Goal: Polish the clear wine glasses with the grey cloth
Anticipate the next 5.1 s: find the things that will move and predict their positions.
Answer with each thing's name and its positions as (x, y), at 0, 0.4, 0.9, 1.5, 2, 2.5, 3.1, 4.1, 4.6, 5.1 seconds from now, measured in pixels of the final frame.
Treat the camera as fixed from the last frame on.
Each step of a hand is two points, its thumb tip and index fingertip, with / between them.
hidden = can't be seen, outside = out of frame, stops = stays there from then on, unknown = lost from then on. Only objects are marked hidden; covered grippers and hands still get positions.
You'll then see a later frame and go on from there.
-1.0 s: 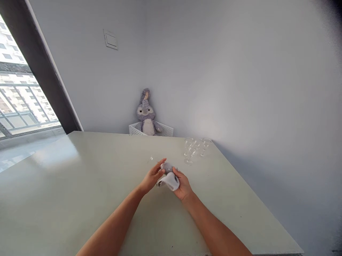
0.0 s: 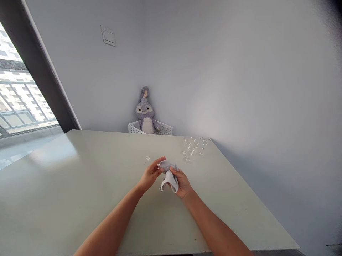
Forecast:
grey cloth: (169, 178) (169, 178) (178, 163) (175, 171) (165, 170) (168, 173) (164, 165) (156, 190) stops
clear wine glass: (161, 166) (162, 165) (159, 158) (172, 173) (173, 161) (160, 167) (152, 161) (195, 159) (202, 151) (199, 151)
left hand: (163, 167)/(164, 157) (158, 166)/(161, 160) (153, 166)/(155, 163) (164, 176)/(169, 169) (161, 176)/(164, 159) (164, 168)/(160, 158) (153, 160)/(149, 154) (165, 170)/(160, 156) (154, 165)/(154, 159) (151, 165)/(153, 160)
right hand: (170, 167)/(166, 166) (167, 173)/(167, 173) (180, 162)/(177, 160) (177, 162)/(175, 168) (168, 168)/(166, 163) (166, 173)/(165, 170) (168, 172)/(167, 161) (188, 159)/(188, 157) (199, 156)/(200, 157) (198, 159)/(200, 159)

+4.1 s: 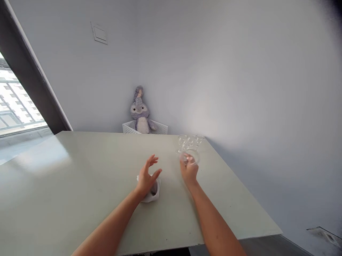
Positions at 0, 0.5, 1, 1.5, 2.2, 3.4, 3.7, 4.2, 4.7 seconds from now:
grey cloth: (152, 191) (152, 191) (152, 191) (148, 191) (193, 192) (157, 145) (133, 147) (99, 186) (152, 171)
clear wine glass: (189, 157) (197, 149) (193, 149) stops
left hand: (160, 169)/(155, 155) (149, 164)/(149, 158) (146, 165)/(149, 159) (148, 179)/(155, 175) (151, 165)/(153, 162) (165, 184)/(164, 169) (164, 188)/(162, 171) (173, 212)/(176, 191) (167, 187)/(165, 171)
right hand: (182, 157)/(183, 155) (194, 154)/(194, 155) (193, 157)/(195, 157) (150, 199)/(154, 198) (193, 192)/(189, 198) (153, 149)/(155, 144) (128, 152)/(131, 146) (107, 201)/(98, 195) (159, 188)/(154, 180)

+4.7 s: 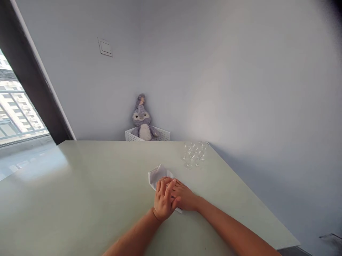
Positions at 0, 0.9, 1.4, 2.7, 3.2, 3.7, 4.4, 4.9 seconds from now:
grey cloth: (161, 181) (190, 205) (192, 226) stops
clear wine glass: (189, 157) (189, 157) (189, 157) (189, 157) (189, 157) (167, 160) (116, 164) (116, 164)
left hand: (179, 198)/(176, 181) (178, 192)/(182, 189) (187, 217)/(190, 213) (182, 166)/(179, 155) (193, 164)/(190, 157) (172, 164)/(171, 159) (123, 165)/(115, 161) (190, 158)/(182, 150)
right hand: (169, 200)/(163, 191) (190, 198)/(186, 192) (158, 172)/(159, 178) unknown

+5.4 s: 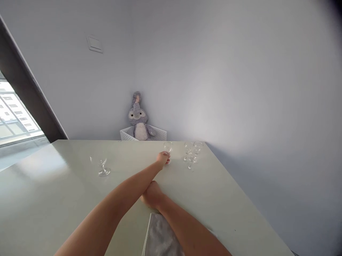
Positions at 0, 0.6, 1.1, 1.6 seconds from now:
clear wine glass: (168, 151) (117, 153) (113, 155) (108, 157)
left hand: (169, 153)/(169, 154) (122, 153)/(121, 154) unknown
right hand: (141, 192)/(141, 194) (139, 191)/(138, 191) (140, 189)/(138, 190) (189, 157)/(189, 154)

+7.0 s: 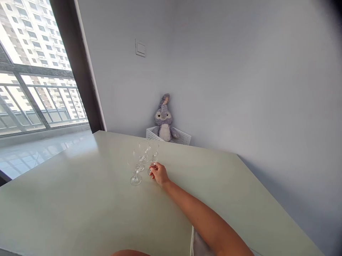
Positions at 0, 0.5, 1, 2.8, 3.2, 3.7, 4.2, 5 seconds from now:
grey cloth: (203, 245) (203, 245) (222, 255) (216, 178) (183, 222) outside outside (270, 252)
clear wine glass: (134, 171) (134, 171) (134, 171) (134, 171) (134, 171) (134, 171) (135, 171) (186, 182)
right hand: (151, 169)/(149, 166) (178, 191)/(174, 189) outside/(207, 252) (206, 175)/(203, 170) (178, 231)/(168, 216) outside/(228, 238) (253, 245)/(244, 228) (267, 231)/(258, 228)

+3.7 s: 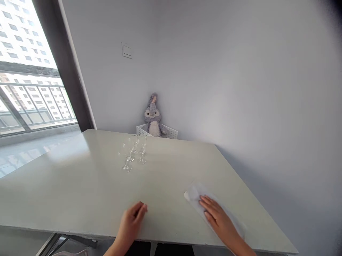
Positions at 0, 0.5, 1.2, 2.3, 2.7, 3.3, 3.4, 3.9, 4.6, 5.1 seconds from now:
grey cloth: (209, 208) (224, 205) (217, 197) (171, 183) (174, 181) (172, 182) (169, 182) (170, 182) (177, 178) (183, 176)
clear wine glass: (126, 159) (125, 159) (166, 162) (172, 165) (171, 165) (172, 166) (171, 167) (170, 168) (171, 164) (171, 165)
left hand: (146, 205)/(144, 214) (118, 162)/(124, 160) (162, 160)/(164, 158) (174, 169)/(175, 161) (170, 164)/(173, 158) (171, 164)/(173, 161) (171, 164)/(174, 162) (170, 164)/(173, 162) (173, 166)/(173, 159) (173, 166)/(173, 158)
right hand: (206, 213)/(199, 201) (216, 203)/(211, 194) (221, 189)/(217, 190) (171, 174)/(169, 172) (173, 174)/(172, 175) (171, 177)/(170, 175) (172, 174)/(170, 173) (172, 174)/(169, 172) (178, 169)/(173, 168) (177, 170)/(172, 170)

